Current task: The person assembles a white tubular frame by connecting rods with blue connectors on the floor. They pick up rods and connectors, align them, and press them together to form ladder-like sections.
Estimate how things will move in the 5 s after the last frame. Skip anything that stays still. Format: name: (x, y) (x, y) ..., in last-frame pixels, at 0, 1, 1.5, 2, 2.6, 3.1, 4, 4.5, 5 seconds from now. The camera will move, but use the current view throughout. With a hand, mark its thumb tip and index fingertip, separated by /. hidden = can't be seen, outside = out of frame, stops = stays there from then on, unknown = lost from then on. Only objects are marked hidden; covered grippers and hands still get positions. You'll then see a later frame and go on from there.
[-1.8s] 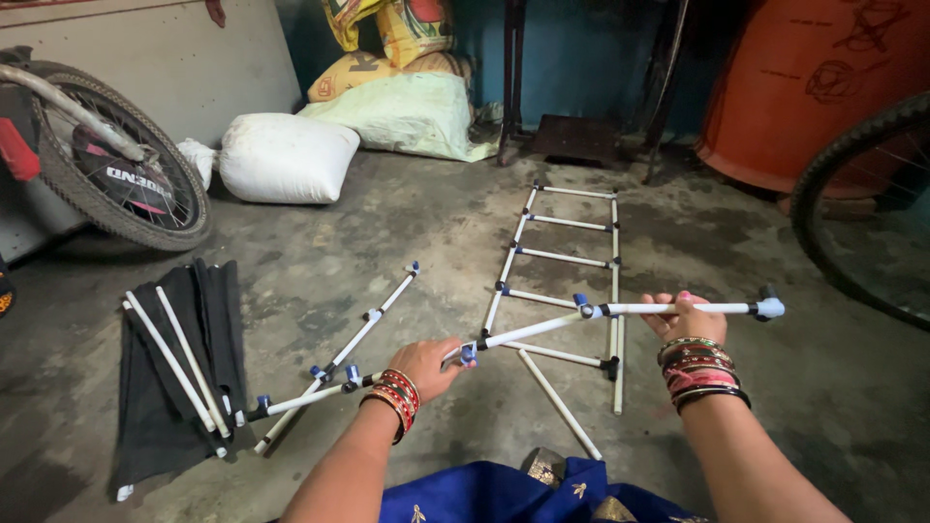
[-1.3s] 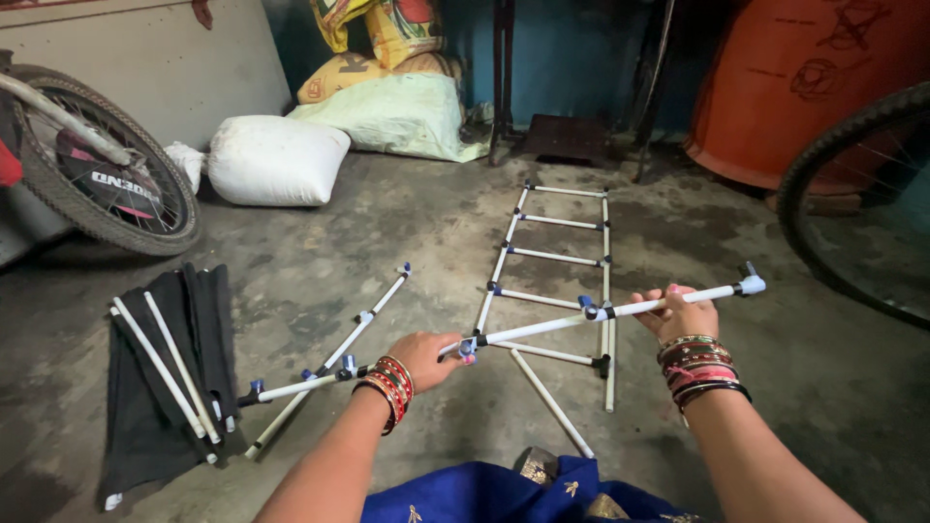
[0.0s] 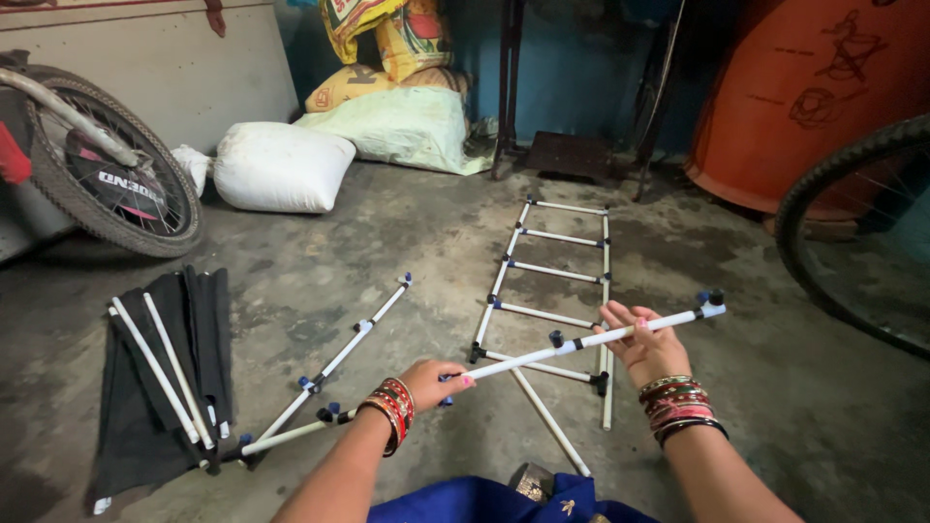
long white rail with five connectors: (453, 382) (340, 366) (341, 333) (302, 324) (289, 368) (282, 376) (237, 374) stops
shorter white rail with three connectors: (337, 360) (337, 360) (337, 360) (328, 361) (323, 371) (311, 376) (292, 386) stops
left hand: (471, 383)/(469, 380) (459, 393)/(454, 393) (375, 381)/(369, 381) (324, 382)/(317, 373) (300, 390)/(300, 380) (289, 393)/(289, 390) (326, 393)/(319, 375) (404, 375)/(397, 354) (460, 392)/(458, 364)
right hand: (635, 322)/(635, 310) (564, 333)/(558, 334) (517, 355)/(513, 356) (455, 380)/(449, 386) (419, 401)/(417, 408) (413, 403)/(413, 409) (420, 382)/(420, 381) (466, 368)/(469, 366) (544, 422)/(558, 418)

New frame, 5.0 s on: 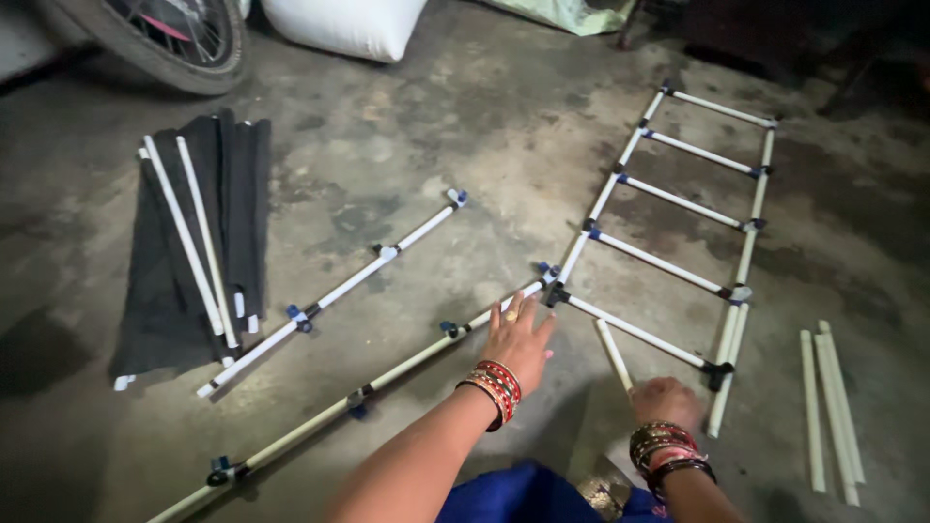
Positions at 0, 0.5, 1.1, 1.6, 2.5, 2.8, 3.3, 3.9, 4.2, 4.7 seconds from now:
long white rail with five connectors: (359, 395) (359, 395) (357, 385) (327, 406) (349, 400) (333, 400) (317, 422) (468, 350) (459, 370) (420, 420)
short white rod: (628, 384) (615, 293) (443, 259) (424, 259) (476, 242) (488, 241) (500, 240) (500, 241) (498, 245) (526, 270)
left hand: (546, 351)/(549, 316) (567, 356)/(569, 328) (475, 284)/(471, 278) (455, 275)/(452, 274) (509, 266)/(501, 260) (516, 267)/(509, 262) (528, 268)/(522, 263) (528, 266)/(527, 272) (533, 273)/(529, 276) (397, 261)/(388, 234)
right hand: (632, 390)/(651, 389) (616, 332)/(623, 333) (529, 287)/(532, 269) (545, 286)/(548, 261) (533, 303)/(537, 286) (534, 299)/(536, 281) (546, 297)/(552, 286) (541, 294)/(549, 286) (547, 295)/(547, 291) (566, 323)/(563, 314)

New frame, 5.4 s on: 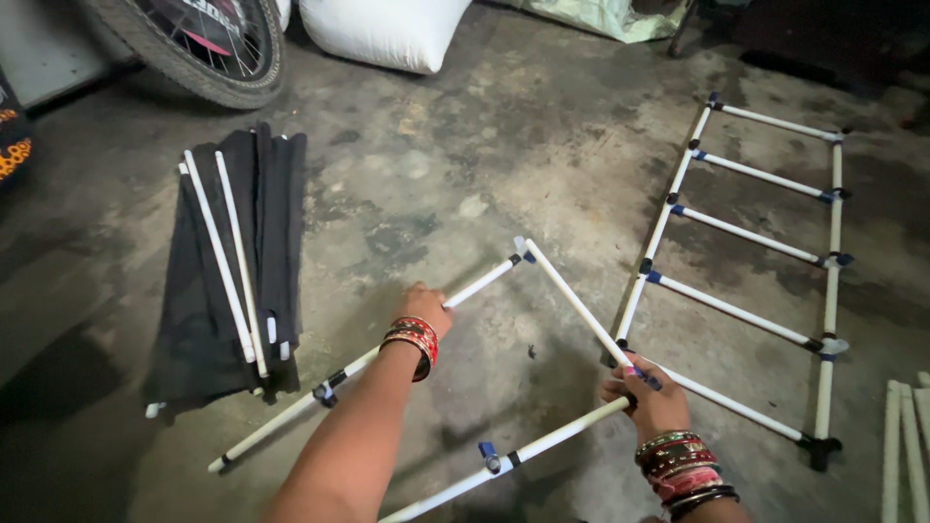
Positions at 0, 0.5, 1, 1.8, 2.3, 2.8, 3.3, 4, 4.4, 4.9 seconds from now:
long white rail with five connectors: (421, 508) (421, 516) (425, 518) (420, 519) outside outside (484, 522) (497, 511) (486, 512) outside
shorter white rail with three connectors: (385, 346) (389, 346) (384, 354) (383, 350) (366, 341) (360, 340) (355, 370) (330, 363) (360, 341) (371, 345)
short white rod: (578, 304) (581, 311) (584, 319) (583, 317) (585, 328) (585, 329) (560, 327) (548, 330) (570, 308) (559, 281)
left hand: (449, 307)/(441, 298) (446, 308)/(451, 295) (448, 307)/(456, 300) (454, 304)/(461, 293) (448, 310)/(454, 298) (443, 311)/(450, 301) (494, 279)/(480, 250) (494, 259)/(488, 260) (478, 269)/(466, 248) (388, 347)/(391, 336)
right hand: (628, 373)/(623, 359) (633, 383)/(628, 368) (635, 392)/(630, 379) (633, 389)/(627, 376) (637, 395)/(632, 385) (636, 399)/(628, 384) (619, 392)/(613, 378) (600, 391)/(597, 380) (624, 370)/(620, 357) (622, 320)/(618, 314)

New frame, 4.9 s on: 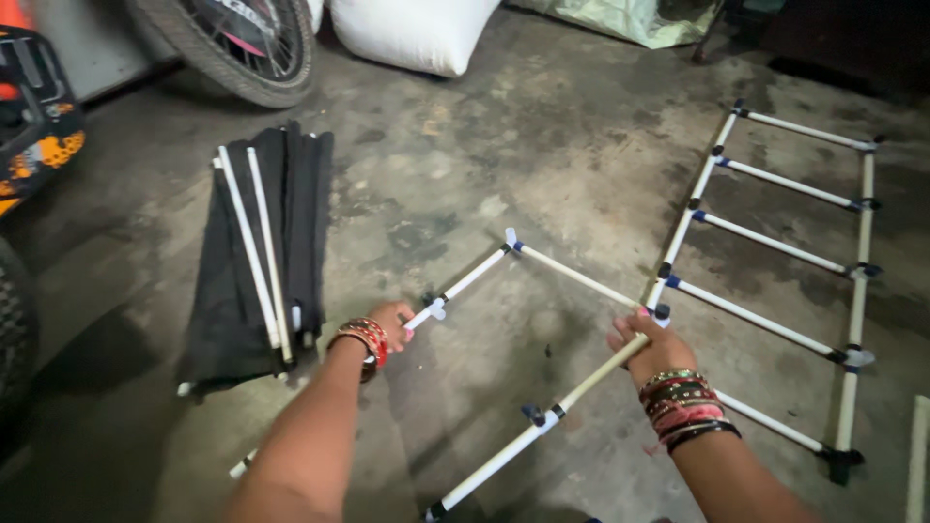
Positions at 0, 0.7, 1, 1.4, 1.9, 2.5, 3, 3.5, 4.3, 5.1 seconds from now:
long white rail with five connectors: (439, 510) (456, 436) (507, 386) (501, 385) (506, 382) (511, 377) (518, 379) (519, 390) stops
shorter white rail with three connectors: (395, 334) (400, 287) (418, 264) (420, 258) stops
short white rod: (581, 279) (572, 242) (573, 216) (567, 217) (569, 218) (568, 206) (574, 203) (565, 206) stops
left hand: (412, 337)/(414, 327) (424, 284)/(421, 270) (397, 328)/(395, 308) (426, 356)/(422, 333) (373, 323)/(371, 296) (376, 317)/(377, 298) (377, 317)/(379, 298) (392, 314)/(380, 284) (382, 313)/(385, 282) (396, 304)/(386, 279)
right hand: (642, 319)/(639, 313) (541, 368)/(543, 353) (552, 323)/(569, 312) (488, 395)/(508, 379) (496, 377)/(502, 389) (506, 369)/(510, 370) (518, 371)/(515, 369) (521, 381)/(524, 375) (525, 375)/(526, 382) (572, 312)/(598, 316)

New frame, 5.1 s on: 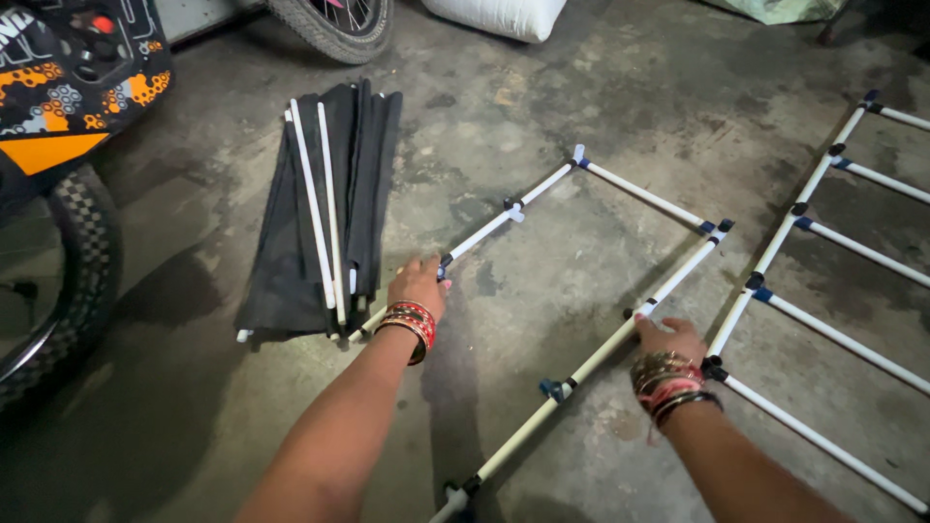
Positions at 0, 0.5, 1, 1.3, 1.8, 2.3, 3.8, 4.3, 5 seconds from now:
long white rail with five connectors: (562, 391) (570, 402) (570, 410) (572, 407) (571, 410) (570, 409) (563, 408) (573, 414) (567, 414)
short white rod: (645, 195) (649, 197) (642, 197) (644, 197) (639, 197) (640, 198) (658, 208) stops
left hand: (445, 284)/(438, 256) (465, 261)/(469, 236) (458, 269)/(466, 241) (457, 267)/(465, 243) (452, 259)/(453, 250) (458, 252)/(461, 246) (628, 359)/(618, 351) (627, 350)/(616, 344) (610, 329)/(617, 331)
right hand: (636, 317)/(664, 324) (645, 305)/(646, 320) (650, 314)/(645, 320) (646, 307)/(648, 317) (643, 309)/(644, 318) (642, 310)/(640, 319) (655, 317)/(650, 331) (673, 338)/(676, 337) outside

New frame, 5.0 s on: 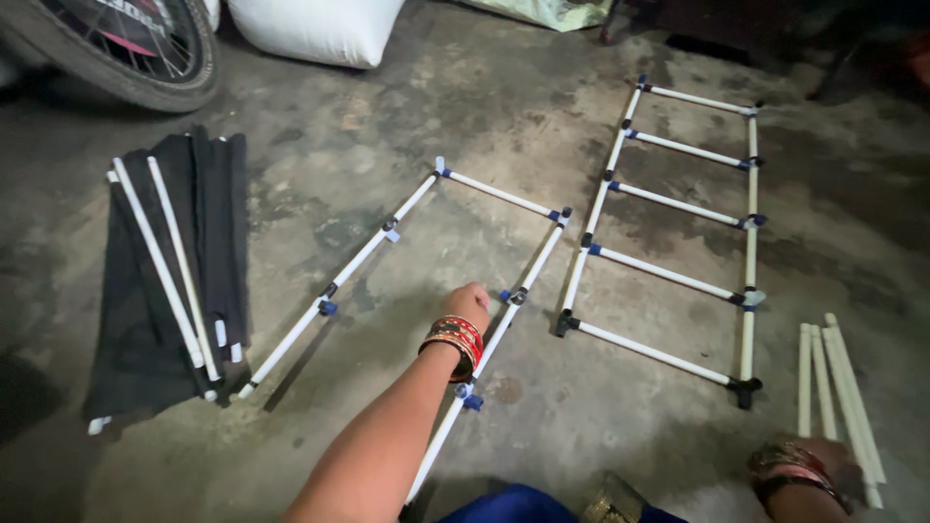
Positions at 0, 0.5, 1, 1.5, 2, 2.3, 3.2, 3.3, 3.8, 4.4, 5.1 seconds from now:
short white rod: (500, 195) (500, 195) (500, 195) (494, 188) (491, 186) (488, 187) (494, 191) (492, 189) (484, 182) stops
short white rod: (805, 400) (671, 269) (436, 256) (428, 258) (430, 260) (431, 250) (448, 259) (445, 257) (435, 251) (438, 255) (443, 260)
left hand: (480, 302)/(485, 303) (490, 298)/(494, 298) (465, 274)/(462, 273) (460, 265)/(455, 266) (460, 266)/(455, 267) (464, 261)/(457, 263) (420, 254)/(416, 258) (380, 243)/(375, 236) (368, 223)/(368, 219) (385, 220)/(369, 215) (391, 223)/(376, 223)
right hand: (739, 387)/(745, 383) (676, 344)/(681, 338) (526, 309)/(524, 297) (511, 293)/(513, 288) (511, 294)/(511, 288) (502, 296)/(505, 286) (504, 303)/(511, 290) (502, 299)/(510, 282) (469, 275)/(465, 262) (473, 276)/(467, 262) (499, 292)/(524, 271)

